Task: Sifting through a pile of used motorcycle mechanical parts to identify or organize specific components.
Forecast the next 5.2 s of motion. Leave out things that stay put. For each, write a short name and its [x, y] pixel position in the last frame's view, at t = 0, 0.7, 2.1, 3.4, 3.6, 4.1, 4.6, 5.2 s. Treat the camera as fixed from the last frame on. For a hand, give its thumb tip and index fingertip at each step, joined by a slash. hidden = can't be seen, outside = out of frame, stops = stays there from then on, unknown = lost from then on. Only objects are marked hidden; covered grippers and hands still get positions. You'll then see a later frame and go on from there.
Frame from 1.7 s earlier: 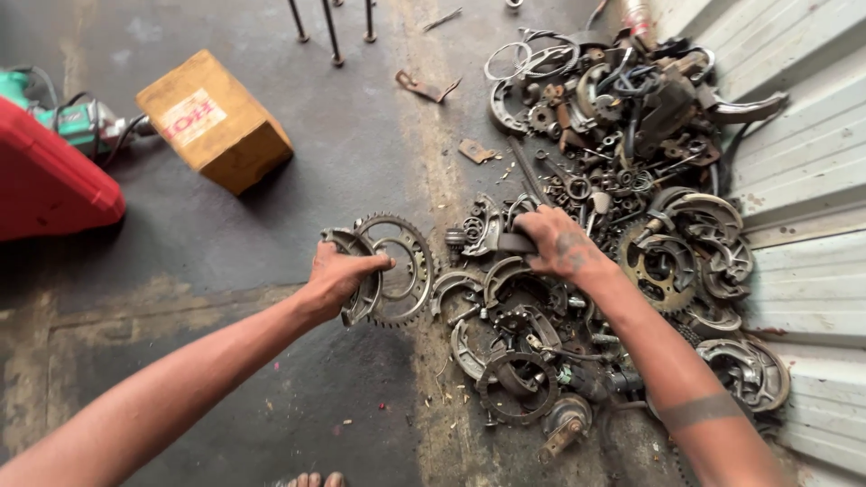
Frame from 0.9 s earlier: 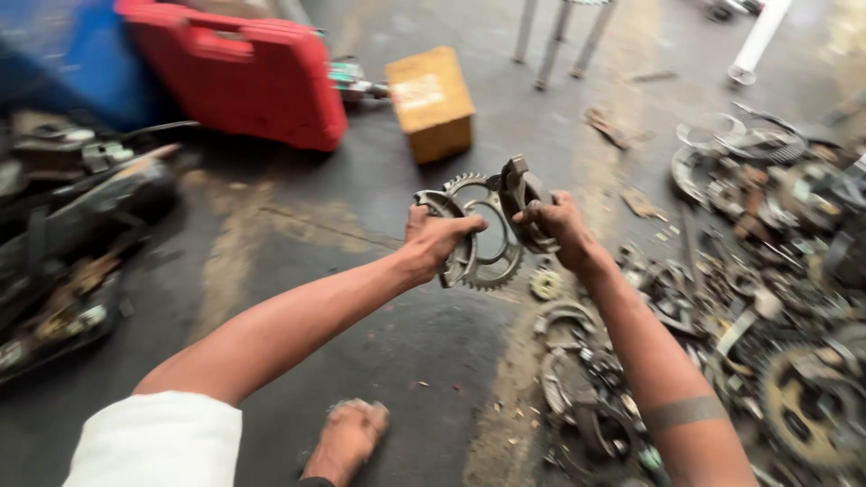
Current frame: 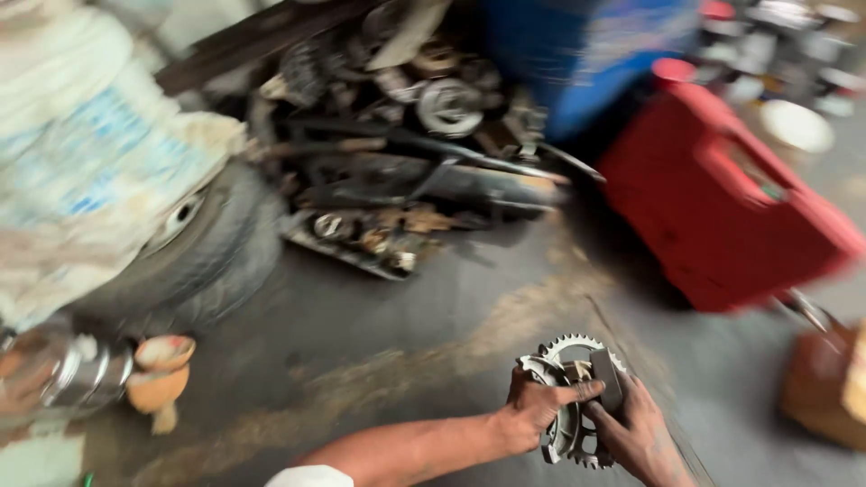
large steel sprocket: [575, 400] [391, 106] [330, 94] [330, 94] [330, 94] [330, 94] [333, 157] [341, 64]
dull grey brake shoe: [545, 392] hidden hidden [357, 48] stops
dark-lined brake shoe: [606, 383] [459, 128] [334, 156] [431, 175] [433, 171] [449, 176] [441, 189] [441, 189]
small metal pin: hidden hidden hidden [525, 277] [511, 285] [509, 291] [524, 277] [550, 310]
left hand: [601, 389]/[596, 371] [434, 136]/[439, 139] [363, 189]/[357, 157] [419, 186]/[421, 160] [415, 175]/[424, 162] [437, 190]/[436, 184] [397, 221]/[368, 194] [418, 110]/[384, 100]
right hand: [594, 410]/[615, 372] [461, 164]/[461, 111] [568, 337]/[580, 326] [510, 277]/[510, 274] [496, 282]/[495, 283] [494, 289]/[495, 288] [540, 249]/[514, 256] [560, 280]/[539, 290]

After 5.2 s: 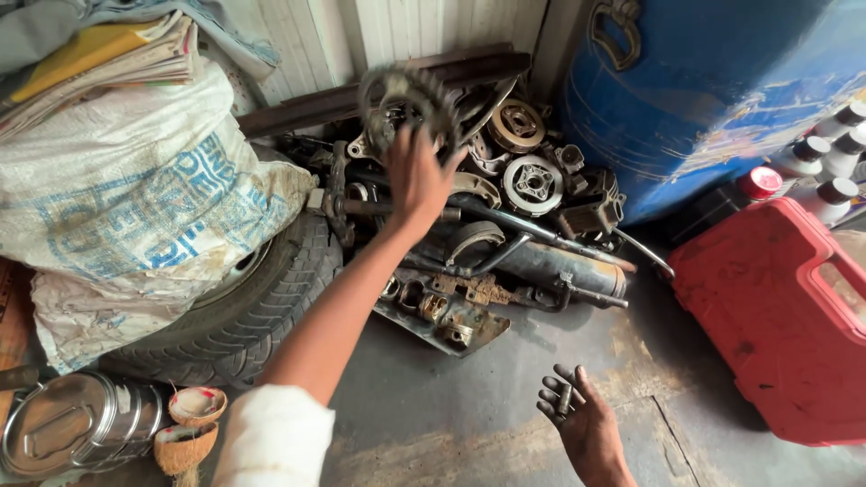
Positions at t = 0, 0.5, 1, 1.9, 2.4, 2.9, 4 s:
large steel sprocket: [407, 111] [427, 123] [418, 146] [417, 140] [417, 140] hidden hidden
left hand: [468, 152]/[430, 129] [452, 169]/[435, 131] [444, 182]/[425, 153] [569, 334]/[551, 312] outside outside outside
right hand: [583, 370]/[555, 369] [577, 375]/[550, 373] [577, 365]/[544, 362] [624, 325]/[614, 318] outside outside outside

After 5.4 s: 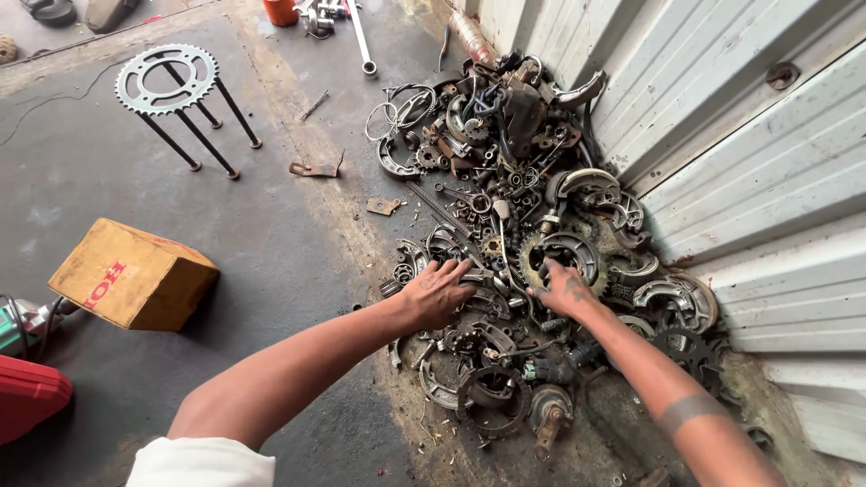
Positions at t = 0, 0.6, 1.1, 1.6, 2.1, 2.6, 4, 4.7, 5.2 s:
brass-coloured sprocket with brake shoe: [562, 266] [563, 273] [550, 299] [508, 365] [510, 380] [505, 383] [274, 413] [282, 394] [282, 394]
left hand: [447, 309]/[465, 291] [438, 315]/[450, 299] [445, 313]/[456, 295] [481, 351]/[464, 322] [494, 374]/[456, 360] [491, 381]/[457, 372] [266, 400]/[255, 376] [289, 364]/[283, 345] [344, 286]/[342, 287]
right hand: [529, 289]/[550, 261] [559, 311]/[552, 271] [543, 350]/[543, 310] [499, 426]/[502, 367] [543, 332]/[550, 326] [529, 329]/[564, 331] [342, 372]/[352, 353] [365, 345]/[370, 327] [369, 351]/[349, 324]

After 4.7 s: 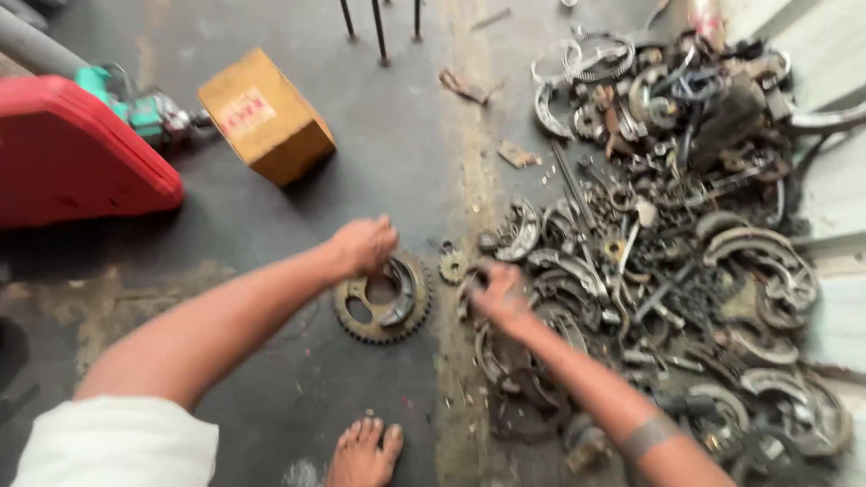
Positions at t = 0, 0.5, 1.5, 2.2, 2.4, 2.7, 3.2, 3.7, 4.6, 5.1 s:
handful of small dark gears: hidden [455, 240] [475, 257] [480, 230] [468, 234] [467, 235] [468, 225] [459, 243] [455, 232] [476, 241]
left hand: [385, 266]/[387, 246] [467, 222]/[462, 221] [469, 270]/[485, 240] [487, 187]/[495, 223] [490, 201]/[486, 228] [493, 206]/[486, 225] [482, 238]/[475, 236] [454, 244]/[453, 246] [460, 210]/[477, 225] [477, 204]/[491, 226]
right hand: [461, 286]/[470, 272] [460, 293]/[455, 260] [501, 255]/[520, 225] [492, 233]/[507, 207] [524, 229]/[524, 214] [530, 235]/[516, 220] [529, 235]/[525, 231] [522, 240]/[513, 233] [493, 261]/[483, 257] [487, 239]/[484, 223]

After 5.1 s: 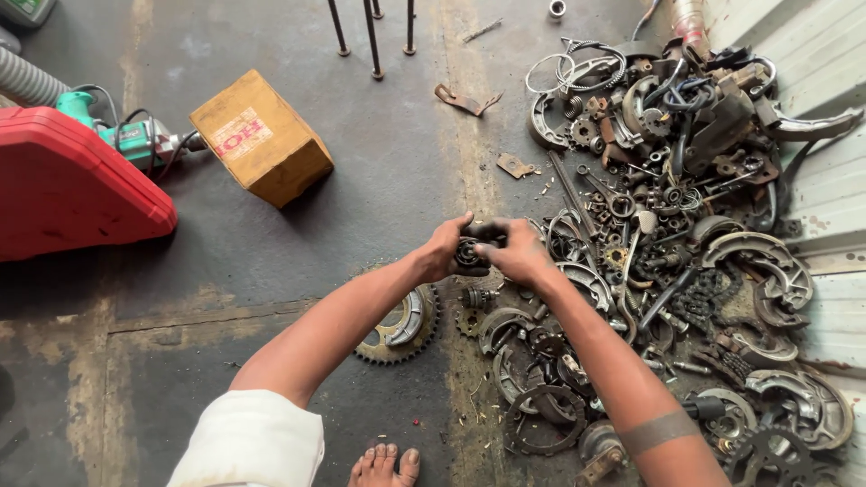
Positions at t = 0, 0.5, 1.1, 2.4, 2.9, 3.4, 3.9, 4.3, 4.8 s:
handful of small dark gears: [470, 252] [456, 245] [467, 259] [481, 275] [488, 271] [479, 278] [480, 282] stops
short camshaft with bearing: [476, 296] [476, 296] [529, 260] hidden hidden hidden hidden hidden hidden
left hand: [468, 214]/[483, 235] [458, 219]/[475, 238] [473, 219]/[485, 248] [482, 230]/[513, 260] [496, 242]/[518, 267] [487, 250]/[505, 269] [485, 256]/[503, 272] [486, 258]/[505, 277] [490, 260]/[507, 281]
right hand: [481, 250]/[476, 233] [498, 265]/[481, 249] [513, 269]/[514, 247] [504, 285]/[509, 255] [541, 284]/[539, 274] [542, 375]/[546, 339] [515, 378]/[529, 347] [541, 348]/[541, 330] [536, 361]/[536, 338]

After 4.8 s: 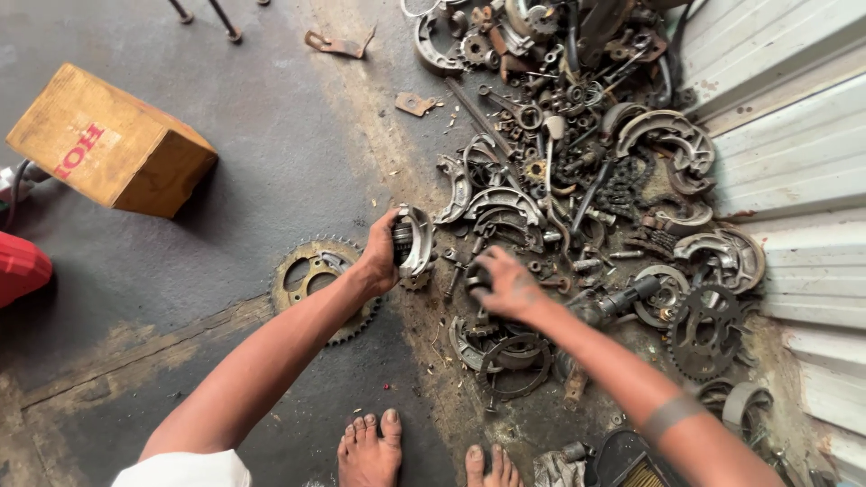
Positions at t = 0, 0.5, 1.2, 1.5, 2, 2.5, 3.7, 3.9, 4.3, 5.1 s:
handful of small dark gears: [402, 239] [403, 234] [393, 227] [251, 223] [128, 338] outside hidden hidden hidden hidden
silver brake shoe: [419, 241] [421, 241] [410, 230] [275, 234] [119, 328] outside hidden hidden hidden hidden
ribbed aluminium brake shoe: [505, 202] [505, 202] [505, 202] hidden hidden hidden hidden hidden hidden [429, 257]
left hand: [402, 212]/[427, 226] [404, 207]/[427, 220] [385, 197]/[407, 207] [219, 199]/[249, 210] [42, 363]/[123, 344] outside outside outside [221, 374]/[215, 343] [406, 259]/[409, 237]
right hand: [479, 294]/[473, 272] [470, 287]/[463, 281] [421, 180]/[420, 193] [248, 165]/[260, 202] [77, 299]/[111, 324] outside outside [82, 450]/[118, 427] [284, 357]/[289, 329] [460, 273]/[447, 242]

